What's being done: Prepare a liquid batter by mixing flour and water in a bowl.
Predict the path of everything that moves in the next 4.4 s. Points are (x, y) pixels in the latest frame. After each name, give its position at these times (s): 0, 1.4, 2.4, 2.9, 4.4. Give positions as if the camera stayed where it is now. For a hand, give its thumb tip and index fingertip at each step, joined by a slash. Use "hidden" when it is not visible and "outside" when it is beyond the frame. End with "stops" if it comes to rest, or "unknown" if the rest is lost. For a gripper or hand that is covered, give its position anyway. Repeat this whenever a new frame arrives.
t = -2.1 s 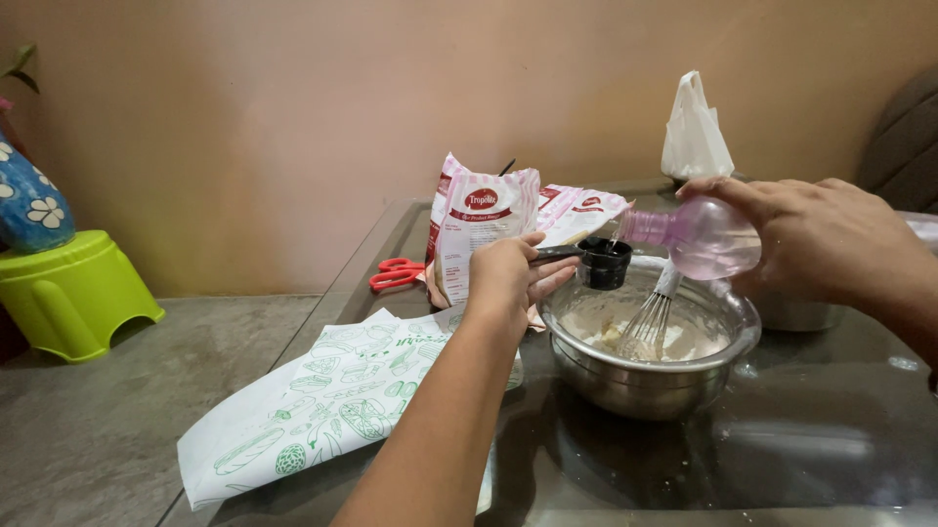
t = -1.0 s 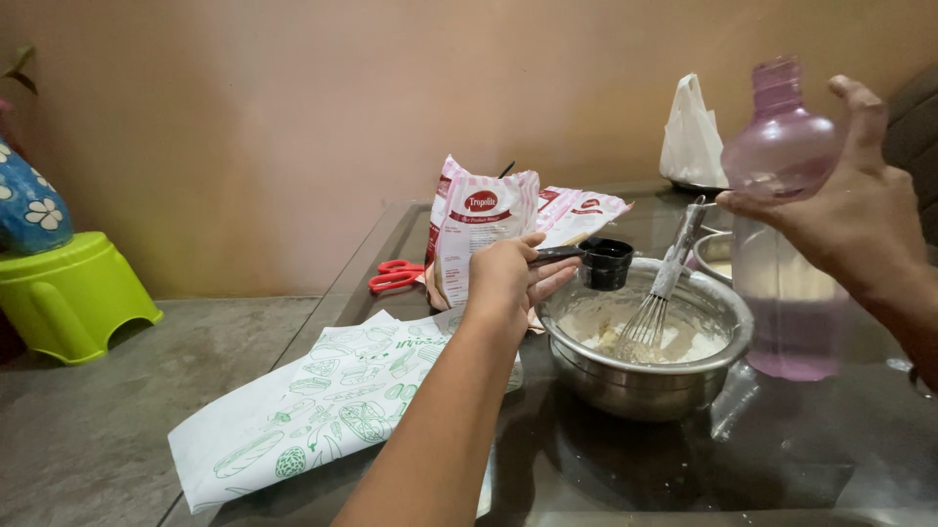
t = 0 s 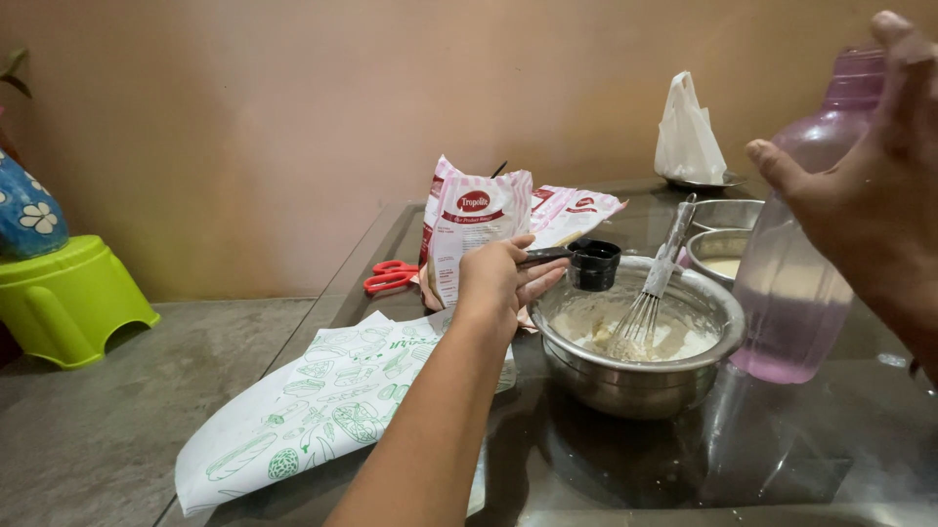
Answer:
black measuring cup: (588, 263) (582, 249) (581, 249) (579, 254) (589, 237)
left hand: (516, 253)/(532, 240) (518, 248)/(527, 235) (514, 248)/(522, 233) (508, 256)/(522, 242) (529, 234)/(530, 221)
right hand: (767, 155)/(886, 47) (646, 242)/(676, 188) (648, 258)/(654, 281) (625, 267)/(637, 284) (654, 250)/(670, 282)

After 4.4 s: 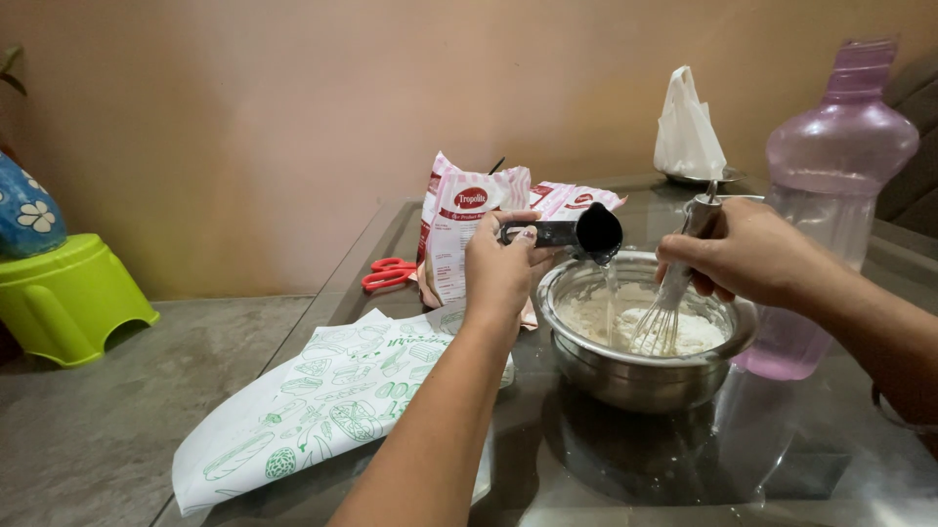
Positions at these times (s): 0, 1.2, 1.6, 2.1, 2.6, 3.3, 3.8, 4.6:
black measuring cup: (591, 231) (577, 239) (581, 239) (581, 243) (586, 245) (584, 248) (592, 246) (586, 253)
metal whisk: (673, 285) (658, 287) (689, 264) (680, 287) (649, 287) (646, 297) (655, 279) (659, 281)
left hand: (530, 229)/(531, 216) (512, 252)/(517, 238) (513, 250)/(520, 236) (514, 253)/(520, 240) (514, 255)/(526, 243) (511, 245)/(520, 233) (518, 245)/(524, 234) (522, 241)/(525, 232)
right hand: (656, 245)/(672, 276) (641, 253)/(643, 287) (682, 236)/(716, 264) (663, 250)/(670, 285) (632, 258)/(645, 285) (634, 271)/(654, 291) (665, 249)/(657, 259) (644, 244)/(654, 274)

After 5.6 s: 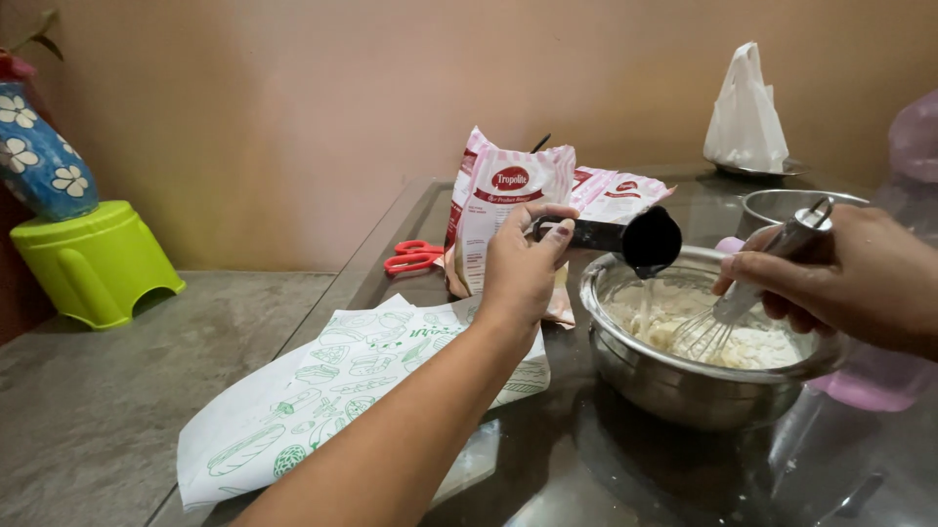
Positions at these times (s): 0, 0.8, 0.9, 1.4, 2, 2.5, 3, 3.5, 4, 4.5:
black measuring cup: (640, 240) (649, 257) (647, 259) (676, 250) (620, 247) (622, 262) (629, 256) (571, 233) (575, 266) hidden
metal whisk: (737, 300) (812, 282) (812, 282) (782, 289) (769, 289) (764, 286) (759, 282) (759, 285) (756, 289) (757, 282)
left hand: (569, 225)/(571, 212) (571, 246)/(568, 236) (570, 245)/(567, 235) (618, 236)/(606, 231) (534, 217)/(540, 218) (541, 215)/(548, 221) (544, 210)/(555, 217) (502, 233)/(503, 222) (549, 269)/(553, 256) (581, 260)/(559, 275)
right hand: (729, 261)/(734, 294) (804, 227)/(823, 264) (808, 218)/(823, 256) (766, 254)/(781, 291) (749, 244)/(767, 277) (738, 245)/(764, 283) (738, 246)/(760, 287) (731, 248)/(751, 292) (725, 248)/(751, 291) (741, 244)/(756, 284)

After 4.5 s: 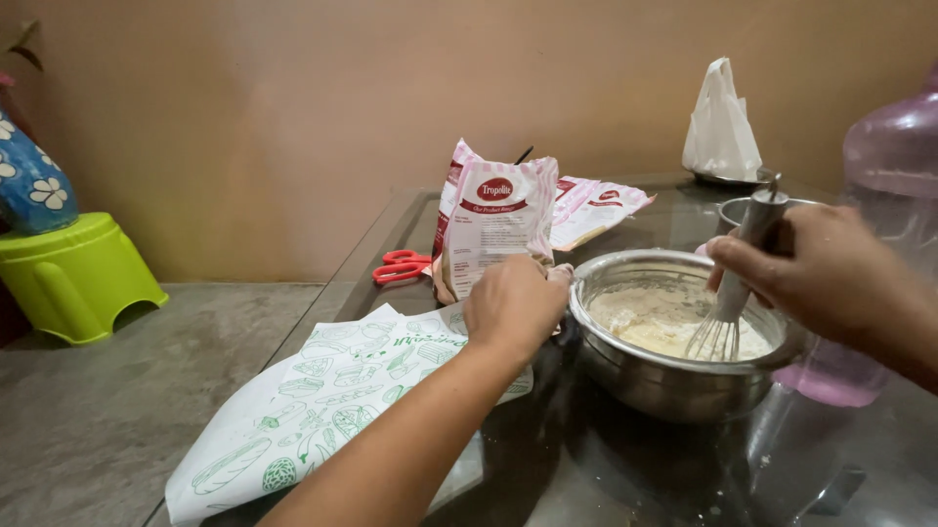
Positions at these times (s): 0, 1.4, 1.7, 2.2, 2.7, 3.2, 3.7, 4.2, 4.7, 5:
metal whisk: (733, 290) (739, 283) (686, 278) (762, 296) (693, 312) (671, 299) (721, 287) (759, 307) (685, 273) (681, 293)
left hand: (563, 270)/(542, 285) (584, 290)/(585, 265) (596, 288)/(594, 267) (594, 288)/(594, 264) (593, 288)/(588, 266) (589, 286)/(587, 263) (593, 283)/(591, 263) (584, 282)/(587, 259) stops
right hand: (717, 253)/(731, 292) (719, 245)/(752, 284) (679, 237)/(707, 266) (727, 258)/(745, 297) (668, 284)/(682, 310) (655, 274)/(669, 296) (701, 261)/(733, 288) (733, 280)/(740, 308) (671, 234)/(676, 259) (667, 257)/(673, 293)

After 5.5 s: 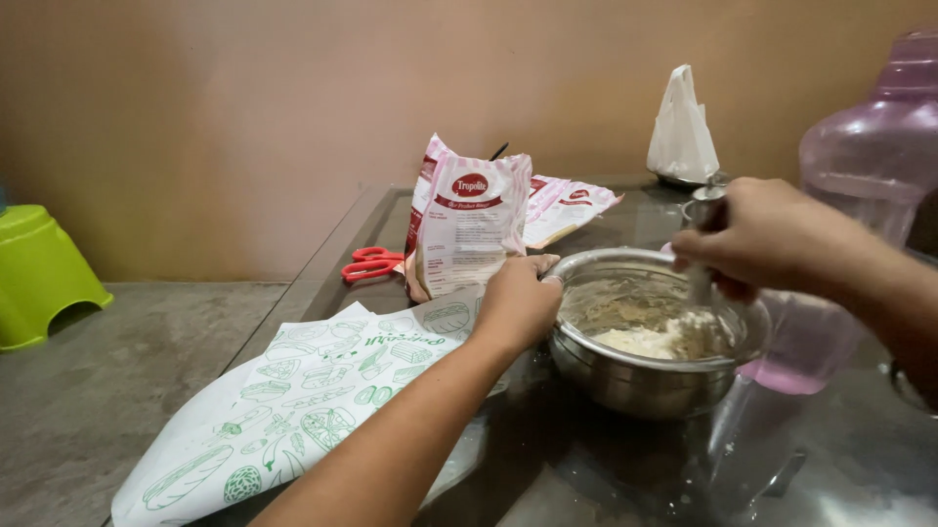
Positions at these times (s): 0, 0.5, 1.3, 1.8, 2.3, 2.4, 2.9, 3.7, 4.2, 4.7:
metal whisk: (701, 275) (636, 300) (625, 300) (666, 275) (715, 294) (694, 280) (691, 304) (624, 295) (678, 275) (698, 231)
right hand: (670, 251)/(693, 277) (630, 269)/(621, 285) (610, 263)/(613, 292) (651, 250)/(663, 274) (687, 269)/(701, 292) (669, 257)/(683, 281) (673, 277)/(663, 286) (606, 253)/(606, 284) (660, 251)/(673, 274) (722, 168)/(708, 200)

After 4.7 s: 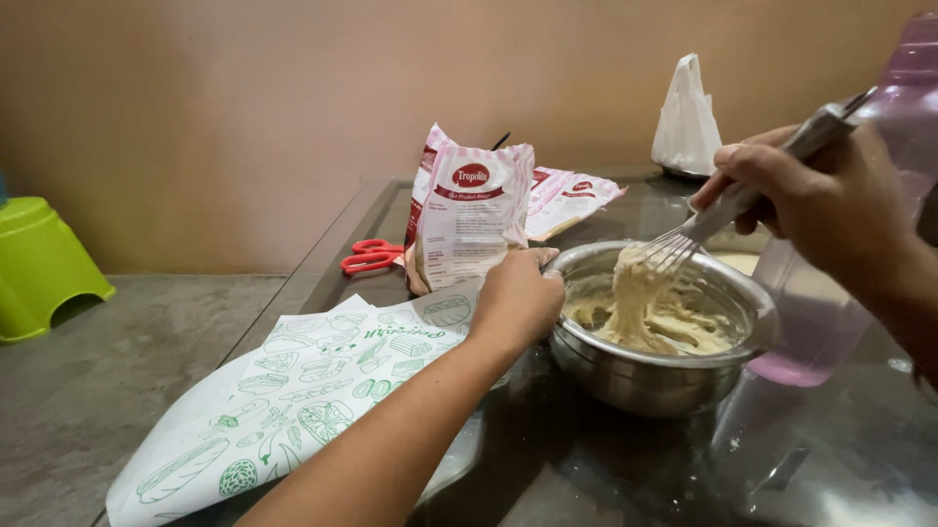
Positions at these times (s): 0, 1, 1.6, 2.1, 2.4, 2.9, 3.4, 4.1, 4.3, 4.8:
metal whisk: (703, 225) (657, 275) (707, 226) (662, 281) (703, 234) (671, 275) (691, 252) (673, 302) (717, 280) (613, 284)
right hand: (730, 161)/(715, 194) (655, 222)/(662, 255) (740, 137)/(733, 179) (657, 206)/(676, 250) (724, 150)/(713, 195) (673, 210)/(681, 246) (707, 176)/(702, 206) (639, 257)/(653, 294) (688, 257)/(707, 271) (603, 241)/(605, 271)

